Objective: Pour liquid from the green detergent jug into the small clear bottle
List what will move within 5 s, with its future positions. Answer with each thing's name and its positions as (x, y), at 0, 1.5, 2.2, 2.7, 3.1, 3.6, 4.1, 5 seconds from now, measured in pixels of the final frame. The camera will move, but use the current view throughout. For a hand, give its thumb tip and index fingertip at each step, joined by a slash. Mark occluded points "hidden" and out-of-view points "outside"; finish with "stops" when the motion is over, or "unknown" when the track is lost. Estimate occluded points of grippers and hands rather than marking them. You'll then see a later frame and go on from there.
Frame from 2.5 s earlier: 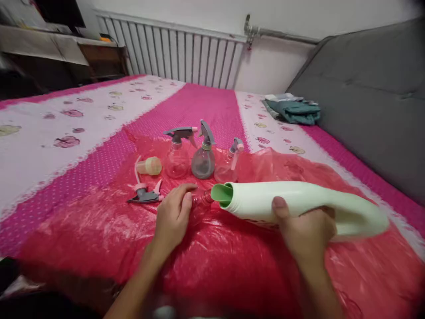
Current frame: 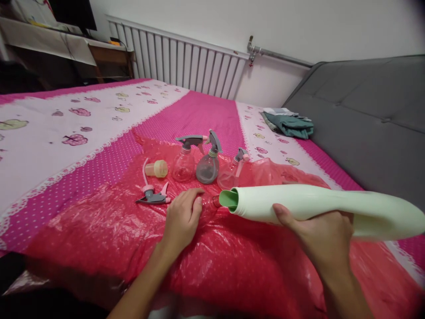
pale green detergent jug: (319, 206) (328, 206) (330, 204) (321, 205) (299, 209) stops
right hand: (273, 199)/(292, 205) (276, 199)/(295, 190) (277, 202)/(293, 184) (274, 198)/(295, 207) (273, 201)/(286, 205) stops

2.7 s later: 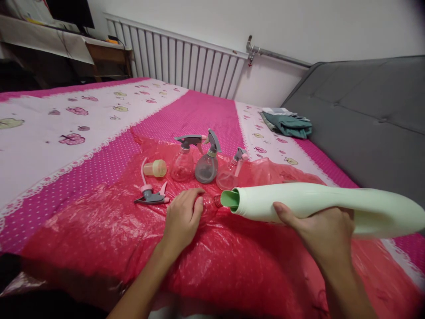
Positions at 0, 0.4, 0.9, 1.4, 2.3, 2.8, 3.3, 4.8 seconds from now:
pale green detergent jug: (320, 205) (298, 208) (299, 208) (301, 208) (299, 208) (300, 209) (303, 210) (301, 216)
small clear bottle without sprayer: (203, 209) (203, 209) (201, 211) (201, 211) (201, 211) (202, 212) (202, 208) (186, 225)
left hand: (200, 196)/(205, 195) (200, 196)/(205, 196) (200, 197)/(203, 195) (200, 197)/(203, 194) (199, 197)/(204, 194) (200, 197)/(204, 195) (201, 198)/(205, 187) (187, 236)/(192, 205)
right hand: (274, 198)/(294, 206) (273, 200)/(286, 205) (276, 201)/(285, 203) (278, 203)/(284, 203) (279, 204)/(285, 204) (279, 205)/(286, 205) (277, 205)/(284, 206) (264, 214)/(279, 217)

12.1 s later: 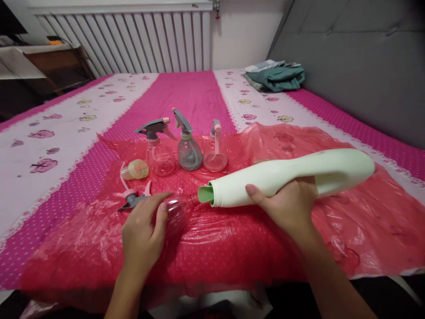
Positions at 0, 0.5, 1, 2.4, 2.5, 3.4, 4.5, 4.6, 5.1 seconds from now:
right hand: (245, 184)/(264, 181) (244, 184)/(263, 182) (244, 184)/(263, 181) (244, 184)/(263, 182) (244, 183)/(264, 181) (245, 185)/(263, 181) (241, 184)/(262, 181) (240, 183)/(262, 179) (242, 182)/(264, 158)

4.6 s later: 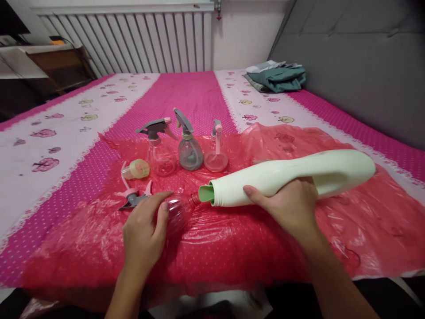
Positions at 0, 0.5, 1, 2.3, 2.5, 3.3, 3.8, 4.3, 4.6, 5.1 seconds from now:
pale green detergent jug: (289, 175) (289, 175) (288, 174) (289, 175) (290, 175) (296, 172) (305, 172) (307, 171) (305, 173) (292, 174)
right hand: (241, 183)/(262, 179) (243, 182)/(264, 159) (260, 175)/(261, 170) (241, 185)/(261, 180) (241, 186)/(262, 178) (243, 187)/(260, 162) (243, 190)/(260, 161) (243, 190)/(260, 160) (243, 189)/(260, 161) (243, 185)/(260, 166)

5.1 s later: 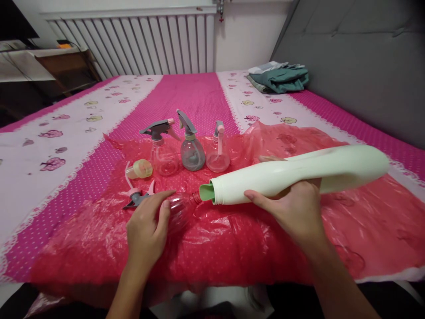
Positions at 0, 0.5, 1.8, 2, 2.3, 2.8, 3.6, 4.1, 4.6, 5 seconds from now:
right hand: (245, 185)/(263, 166) (246, 183)/(263, 170) (245, 182)/(262, 172) (245, 183)/(262, 172) (245, 183)/(262, 171) (244, 183)/(261, 172) (245, 182)/(261, 172) (245, 183)/(261, 174) stops

